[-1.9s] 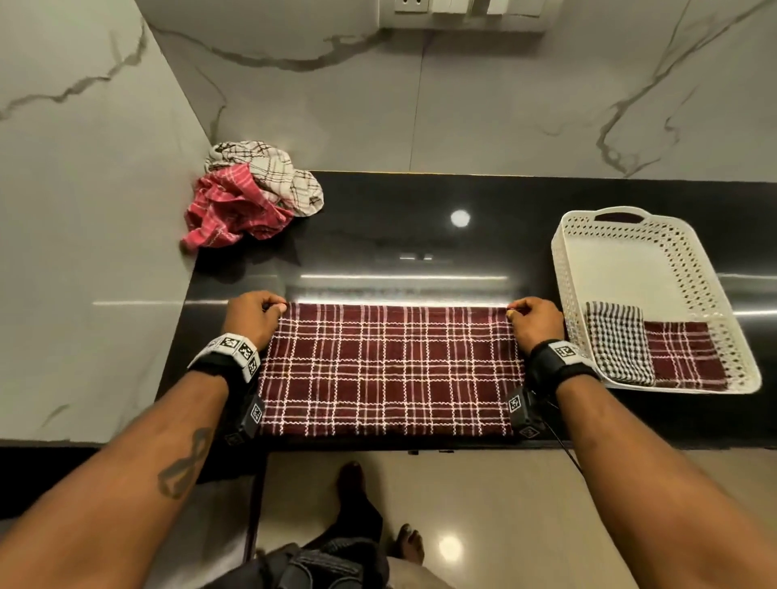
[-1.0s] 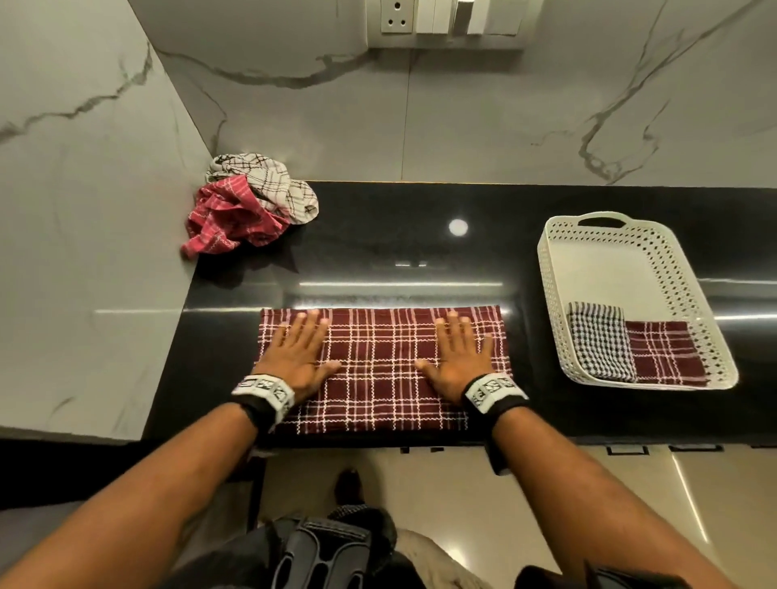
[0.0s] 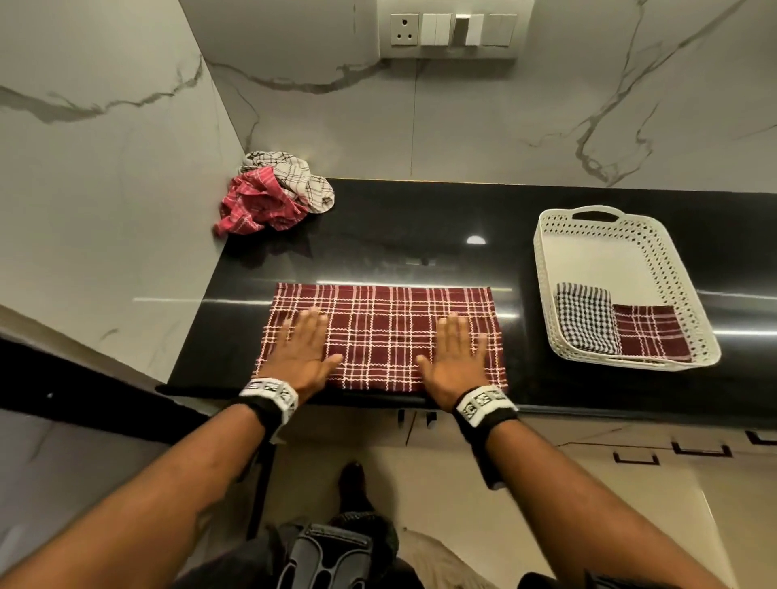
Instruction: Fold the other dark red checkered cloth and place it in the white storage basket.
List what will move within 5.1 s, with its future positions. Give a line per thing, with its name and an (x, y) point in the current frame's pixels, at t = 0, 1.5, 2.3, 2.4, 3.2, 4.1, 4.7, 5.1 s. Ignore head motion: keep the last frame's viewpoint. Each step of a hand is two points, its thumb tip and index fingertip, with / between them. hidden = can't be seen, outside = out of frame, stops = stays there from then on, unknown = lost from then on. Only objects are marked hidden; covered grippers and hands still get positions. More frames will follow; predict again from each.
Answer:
dark red checkered cloth: (381, 336) (388, 285) (388, 291) (390, 295) (387, 364) (389, 321) stops
left hand: (338, 353)/(324, 316) (325, 331)/(321, 330) (354, 407)/(343, 381) (340, 418)/(341, 385) (309, 406)/(326, 391) (351, 266)/(352, 267) (380, 291)/(384, 274) (365, 311)/(363, 282)
right hand: (420, 354)/(444, 320) (381, 249)/(403, 231) (421, 413)/(428, 376) (434, 420)/(429, 380) (453, 421)/(447, 421) (445, 276)/(442, 280) (388, 301)/(398, 272) (423, 317)/(449, 291)

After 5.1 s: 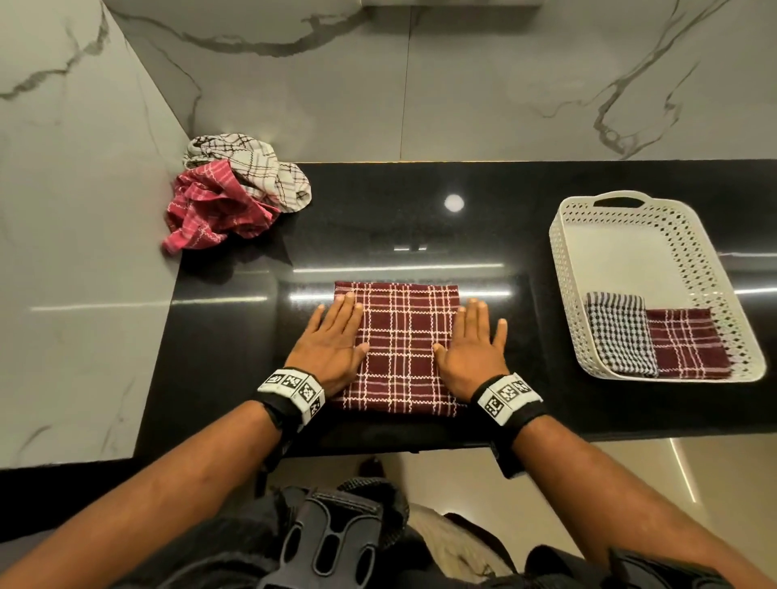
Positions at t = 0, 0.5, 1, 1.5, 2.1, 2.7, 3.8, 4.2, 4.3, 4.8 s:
dark red checkered cloth: (397, 346) (401, 349) (400, 356) (411, 410) (411, 380) (408, 374) (412, 374) (401, 372) (404, 385) (406, 390)
left hand: (367, 342)/(360, 304) (357, 385)/(355, 340) (366, 428)/(349, 378) (340, 478)/(354, 447) (351, 369)/(340, 377) (344, 363)/(334, 370) (387, 398)/(360, 349) (402, 424)/(396, 388) (380, 431)/(384, 383) (372, 456)/(386, 403)
right hand: (435, 343)/(461, 307) (449, 384)/(466, 338) (422, 426)/(440, 369) (476, 453)/(457, 430) (457, 375)/(466, 382) (470, 354)/(474, 370) (430, 388)/(475, 339) (439, 416)/(452, 372) (436, 455)/(441, 418) (443, 454)/(423, 399)

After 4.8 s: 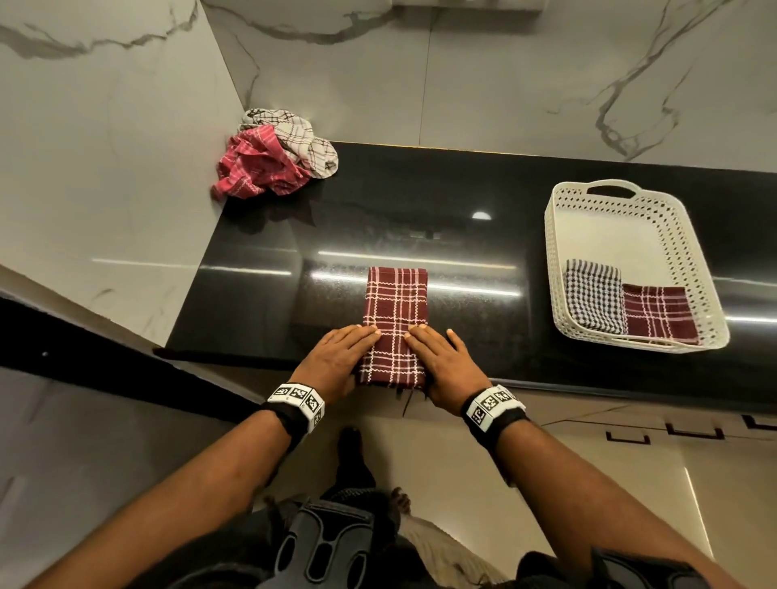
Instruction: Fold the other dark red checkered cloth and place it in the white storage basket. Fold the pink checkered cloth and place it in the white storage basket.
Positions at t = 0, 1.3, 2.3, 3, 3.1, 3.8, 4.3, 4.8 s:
dark red checkered cloth: (395, 325) (403, 316) (411, 325) (647, 305) (646, 308) (636, 314) (661, 311) (661, 311)
pink checkered cloth: (257, 164) (257, 164) (257, 164) (257, 164) (257, 164) (257, 164) (257, 164) (274, 167)
left hand: (359, 379)/(376, 334) (380, 313)/(382, 298) (406, 308)/(405, 292) (670, 271)/(664, 267) (668, 273)/(661, 270) (666, 268)/(658, 252) (363, 217)/(361, 212) (252, 194)/(252, 178)
right hand: (420, 384)/(409, 334) (403, 320)/(418, 296) (423, 329)/(436, 320) (714, 306)/(712, 298) (716, 309)/(718, 301) (691, 294)/(699, 286) (403, 278)/(412, 256) (338, 300)/(345, 262)

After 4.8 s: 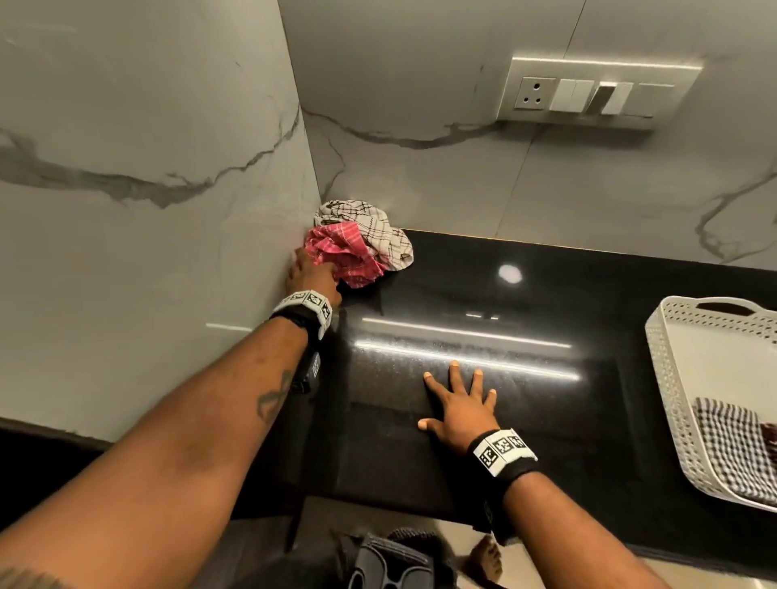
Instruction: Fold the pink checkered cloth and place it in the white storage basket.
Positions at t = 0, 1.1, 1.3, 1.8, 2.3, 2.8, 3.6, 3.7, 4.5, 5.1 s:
pink checkered cloth: (342, 253) (369, 349) (377, 348) (414, 361) (431, 382) (468, 397) (469, 248) (464, 202) (442, 395) (451, 421)
left hand: (332, 296)/(332, 276) (403, 375)/(406, 362) (398, 372)/(394, 367) (423, 385)/(416, 401) (518, 434)/(545, 390) (497, 378)/(493, 370) (334, 128)/(350, 127) (310, 77)/(326, 63) (317, 504)/(326, 497) (307, 523)/(311, 524)
right hand: (422, 421)/(427, 372) (449, 393)/(445, 391) (468, 384)/(475, 394) (541, 373)/(540, 398) (530, 424)/(518, 416) (625, 421)/(614, 428) (761, 185)/(741, 168) outside (601, 522)/(588, 523) (633, 554)/(629, 552)

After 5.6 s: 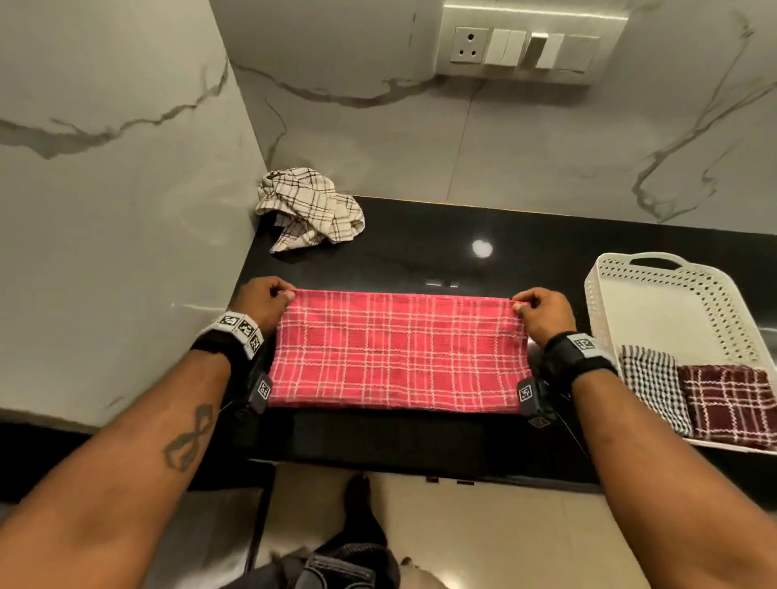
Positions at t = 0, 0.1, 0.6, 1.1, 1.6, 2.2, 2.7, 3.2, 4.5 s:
pink checkered cloth: (399, 351) (399, 349) (396, 341) (395, 340) (398, 342) (395, 344) (404, 344) (404, 345) (427, 328)
left hand: (290, 295)/(293, 297) (294, 293)/(295, 295) (294, 283)/(294, 287) (357, 296)/(361, 280) (318, 324)/(300, 289) (310, 363)/(295, 323) (369, 388)/(363, 349) (310, 376)/(300, 348) (377, 402)/(381, 391)
right hand: (516, 306)/(513, 304) (512, 301)/(507, 299) (511, 291)/(503, 294) (433, 303)/(434, 285) (476, 329)/(511, 300) (470, 361)/(503, 333) (420, 392)/(439, 354) (484, 380)/(505, 360) (453, 327)/(458, 302)

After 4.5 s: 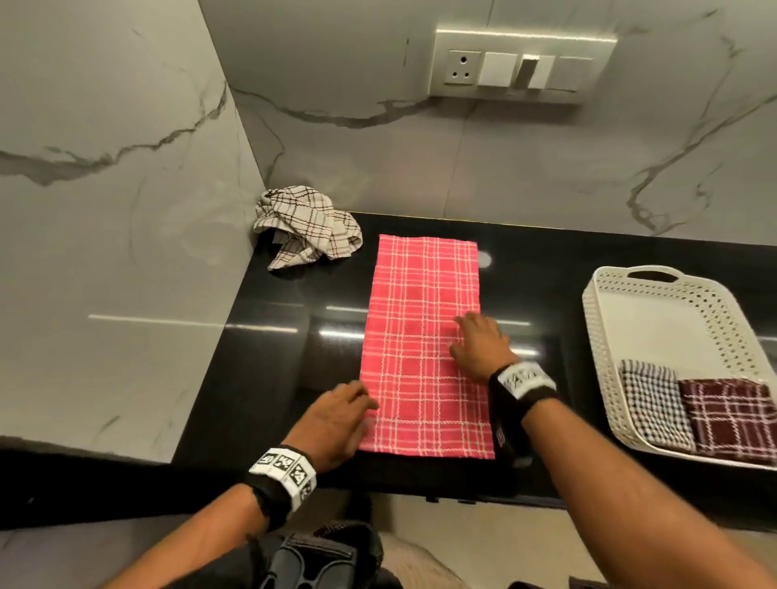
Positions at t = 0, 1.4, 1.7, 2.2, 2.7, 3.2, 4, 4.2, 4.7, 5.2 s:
pink checkered cloth: (425, 344) (447, 442) (440, 389) (435, 388) (435, 389) (437, 392) (435, 430) (436, 442) (435, 414) (437, 409)
left hand: (374, 421)/(379, 409) (370, 457)/(382, 440) (396, 325)/(399, 323) (393, 323)/(393, 322) (402, 385)/(395, 341) (385, 431)/(388, 383) (358, 513)/(381, 456) (354, 500)/(375, 469) (380, 394)/(366, 405) (386, 379)/(368, 388)
right hand: (451, 343)/(456, 317) (535, 471)/(526, 462) (502, 343)/(498, 341) (496, 337)/(492, 332) (461, 384)/(492, 350) (466, 435)/(495, 388) (494, 514)/(483, 456) (499, 499)/(488, 472) (497, 410)/(501, 436) (500, 405)/(503, 418)

